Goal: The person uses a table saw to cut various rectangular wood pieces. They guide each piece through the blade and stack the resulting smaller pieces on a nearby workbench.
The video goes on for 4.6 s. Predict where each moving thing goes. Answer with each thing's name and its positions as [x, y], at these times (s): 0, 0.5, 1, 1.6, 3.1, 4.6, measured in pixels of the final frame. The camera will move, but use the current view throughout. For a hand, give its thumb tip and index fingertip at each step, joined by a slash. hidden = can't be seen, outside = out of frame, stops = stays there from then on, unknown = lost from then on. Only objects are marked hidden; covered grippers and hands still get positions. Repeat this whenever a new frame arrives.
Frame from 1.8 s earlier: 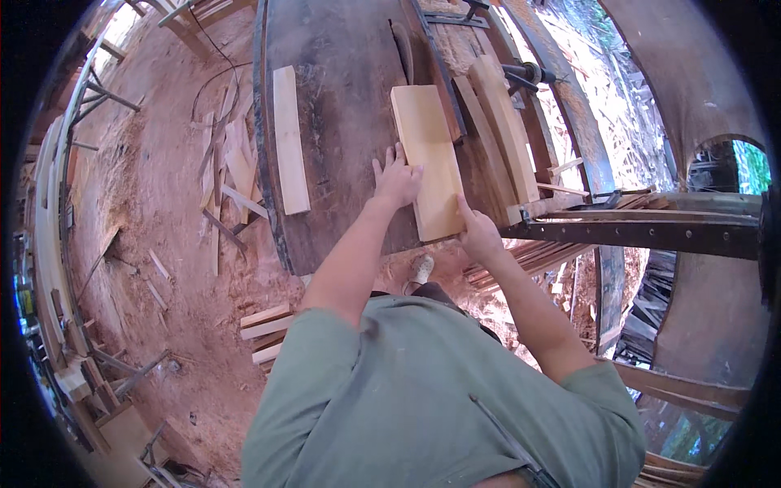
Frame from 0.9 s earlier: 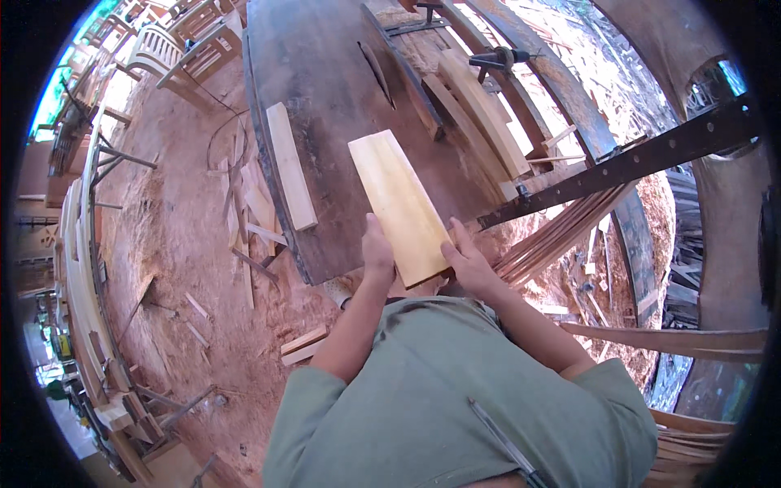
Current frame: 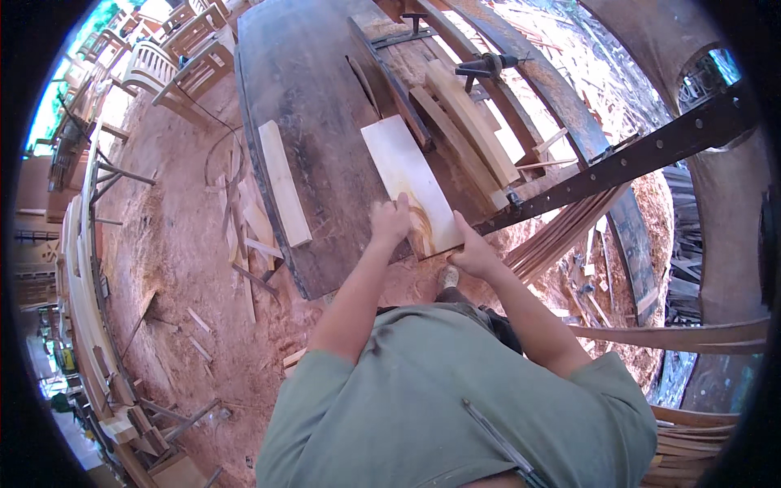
wide pale board with a brown stain, trimmed to a slat: [410, 185] [408, 179] [405, 169] [399, 153] [381, 117] [417, 193]
left hand: [402, 198]/[392, 209] [402, 196]/[397, 196] [400, 186]/[395, 184] [392, 169]/[388, 171] [395, 177]/[388, 170] [425, 256]/[410, 237]
right hand: [447, 251]/[451, 213] [461, 236]/[450, 206] [460, 224]/[448, 195] [452, 205]/[439, 177] [428, 169]/[422, 146] [457, 257]/[463, 241]

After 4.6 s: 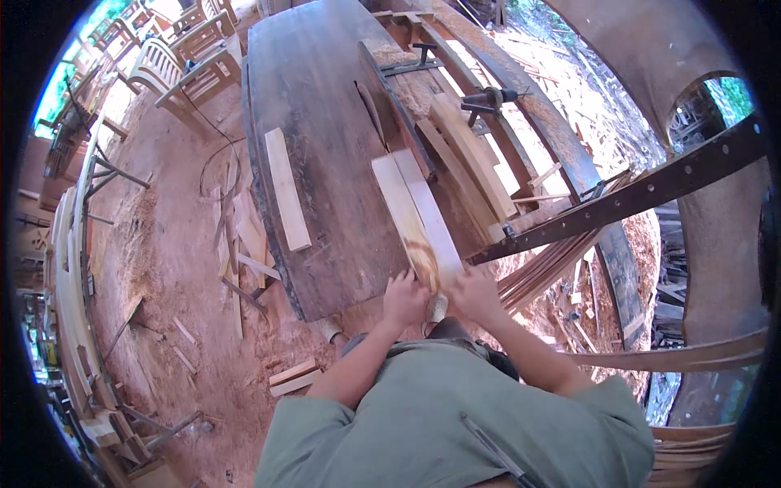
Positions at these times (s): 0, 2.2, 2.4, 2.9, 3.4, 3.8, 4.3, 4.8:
wide pale board with a brown stain, trimmed to a slat: [417, 223] [404, 194] [401, 185] [392, 164] [386, 155] [409, 216] [403, 240] [348, 277]
yellowish wooden slat: hidden hidden hidden hidden hidden hidden [424, 229] [343, 207]
left hand: [422, 284]/[407, 265] [411, 226]/[409, 226] [408, 217]/[404, 219] [396, 192]/[379, 179] [391, 178]/[388, 183] [421, 252]/[399, 229] [427, 268]/[402, 262] [361, 304]/[358, 310]
right hand: [453, 286]/[459, 271] [455, 250]/[442, 219] [450, 239]/[438, 210] [436, 208]/[430, 189] [432, 196]/[425, 181] [458, 279]/[453, 248] [439, 302]/[439, 258] [368, 263]/[371, 237]

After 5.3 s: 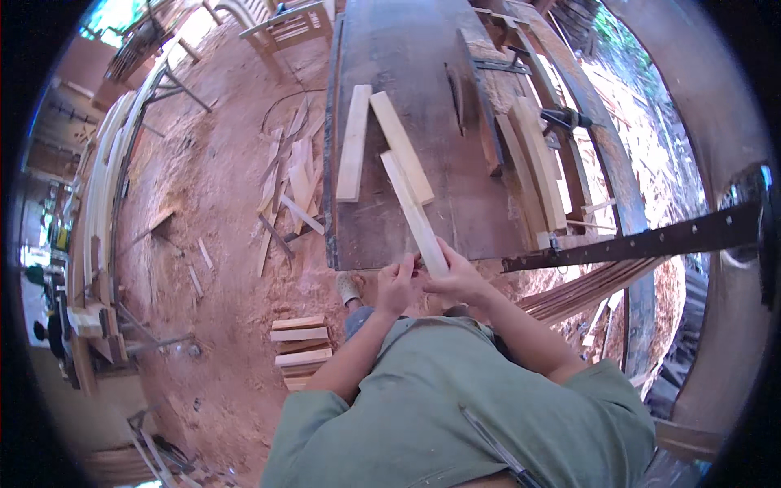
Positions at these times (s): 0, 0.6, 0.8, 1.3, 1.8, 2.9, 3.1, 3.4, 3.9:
wide pale board with a brown stain, trimmed to a slat: [414, 213] [474, 197] [470, 197] [476, 192] [476, 182] [472, 146] [470, 140] [471, 134] [469, 123]
pale wooden slat: [353, 143] [356, 142] [360, 144] [370, 148] [370, 148] [360, 144] stops
yellowish wooden slat: [402, 146] [402, 146] [402, 146] [402, 146] [402, 146] [382, 150] stops
left hand: [409, 255]/[419, 256] [374, 181]/[354, 178] [402, 175]/[374, 171] [472, 205]/[461, 195] [477, 207]/[476, 204] [391, 160]/[363, 152] [448, 174]/[433, 158] [478, 192]/[471, 175] [472, 183]/[471, 169]
right hand: [425, 285]/[426, 241] [485, 246]/[500, 218] [481, 272]/[486, 237] [493, 259]/[495, 225] [498, 245]/[496, 214] [492, 202]/[492, 172] [490, 195]/[491, 165] [488, 190]/[490, 159] [485, 184]/[489, 156]

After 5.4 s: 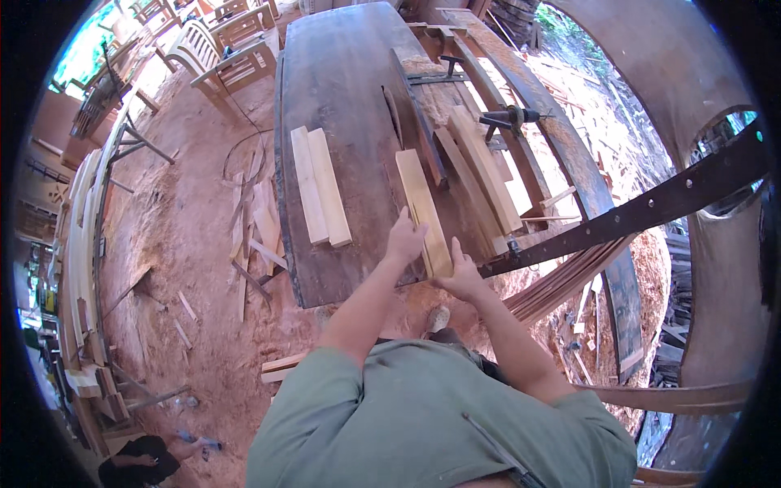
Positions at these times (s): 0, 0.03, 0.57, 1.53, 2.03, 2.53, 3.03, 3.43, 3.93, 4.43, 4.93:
wide pale board with a brown stain, trimmed to a slat: [423, 213] [424, 213] [428, 202] [420, 169] [415, 151] [415, 153] [436, 226] [394, 227] [347, 174] [347, 177] [363, 211]
pale wooden slat: [307, 184] [307, 184] [307, 184] [307, 184] [307, 184] [307, 184] [307, 184] [307, 184] [307, 184] [310, 185] [319, 242]
yellowish wooden slat: [328, 187] [328, 187] [328, 187] [328, 187] [328, 187] [328, 187] [328, 187] [328, 187] [328, 187] [329, 185] [351, 225]
thin yellow wood offcut: hidden hidden hidden hidden hidden hidden [407, 245] [311, 341] [293, 319] hidden hidden
left hand: [425, 225]/[419, 221] [427, 230]/[421, 225] [438, 234]/[439, 238] [428, 198]/[427, 204] [427, 202]/[429, 206] [431, 208]/[430, 209] [420, 307]/[417, 303] [341, 391]/[337, 386] [308, 346]/[306, 350] [329, 226]/[321, 229] [361, 277]/[344, 274]
right hand: [438, 279]/[457, 241] [443, 282]/[455, 242] [455, 269]/[453, 229] [447, 221]/[444, 190] [437, 201]/[435, 171] [440, 210]/[438, 180] [446, 293]/[462, 257] [415, 285]/[415, 259] [335, 231]/[361, 190] [351, 242]/[362, 197] [388, 266]/[393, 232]

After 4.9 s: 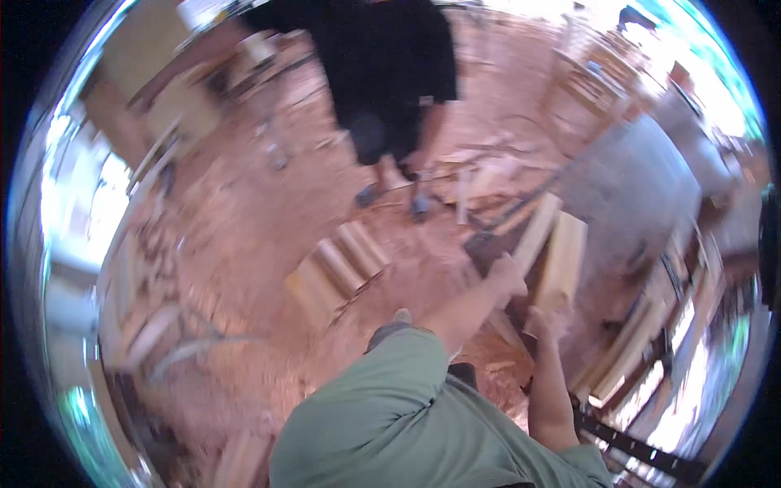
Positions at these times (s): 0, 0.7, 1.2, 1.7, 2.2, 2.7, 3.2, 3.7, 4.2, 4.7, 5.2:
wide pale board with a brown stain, trimmed to a slat: [567, 268] [529, 290] [312, 269] [150, 271] [114, 265] [118, 280] [117, 288] [115, 288] [111, 289] hidden hidden
pale wooden slat: [531, 242] [240, 409] [202, 397] [116, 346] [108, 300] [109, 297] [104, 302] [102, 301] [102, 297] hidden hidden
yellowish wooden slat: [553, 264] [517, 284] [311, 271] [150, 278] [111, 274] [114, 289] [112, 294] [110, 294] [107, 293] hidden hidden
left hand: [516, 291]/[509, 274] [266, 404]/[272, 406] [228, 395]/[236, 398] [146, 360]/[143, 363] [117, 307]/[115, 307] [112, 295]/[114, 298] [117, 295]/[117, 295] [117, 298]/[117, 296] [122, 292]/[115, 286] [280, 340]/[284, 326] [342, 301]/[340, 301]
right hand: [532, 310]/[557, 301] [483, 303]/[498, 297] [336, 301]/[341, 287] [168, 292]/[167, 276] [116, 284]/[120, 267] [120, 305]/[125, 291] [123, 320]/[117, 289] [126, 322]/[117, 293] [172, 334]/[165, 321] [420, 403]/[439, 402] [510, 393]/[523, 397]

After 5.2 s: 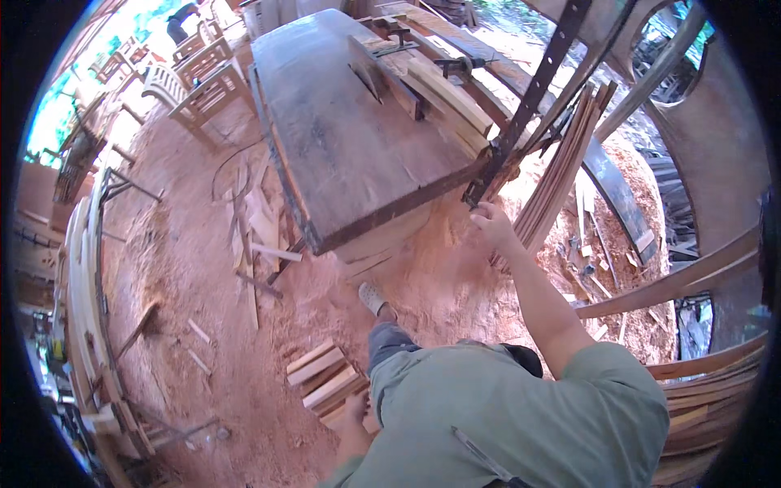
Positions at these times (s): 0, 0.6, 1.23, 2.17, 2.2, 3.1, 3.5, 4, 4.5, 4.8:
brownish wooden plank: [444, 115] [436, 107] [436, 123] [409, 125] [409, 124] [393, 105] [385, 92] [380, 87] [419, 133] [435, 150]
left hand: [366, 389]/[366, 392] [287, 291]/[293, 296] [433, 142]/[415, 136] [421, 153]/[419, 154] [421, 152]/[419, 155] [406, 131]/[404, 134] [419, 147]/[408, 136] [405, 134]/[401, 133] [440, 199]/[435, 181] [429, 182]/[428, 177]
right hand: [472, 219]/[479, 206] [466, 153]/[483, 146] [488, 174]/[478, 171] [455, 181]/[442, 152] [455, 180]/[442, 152] [437, 151]/[425, 132] [426, 143]/[418, 121] [418, 131]/[410, 111] [463, 205]/[458, 174] [474, 196]/[468, 196]

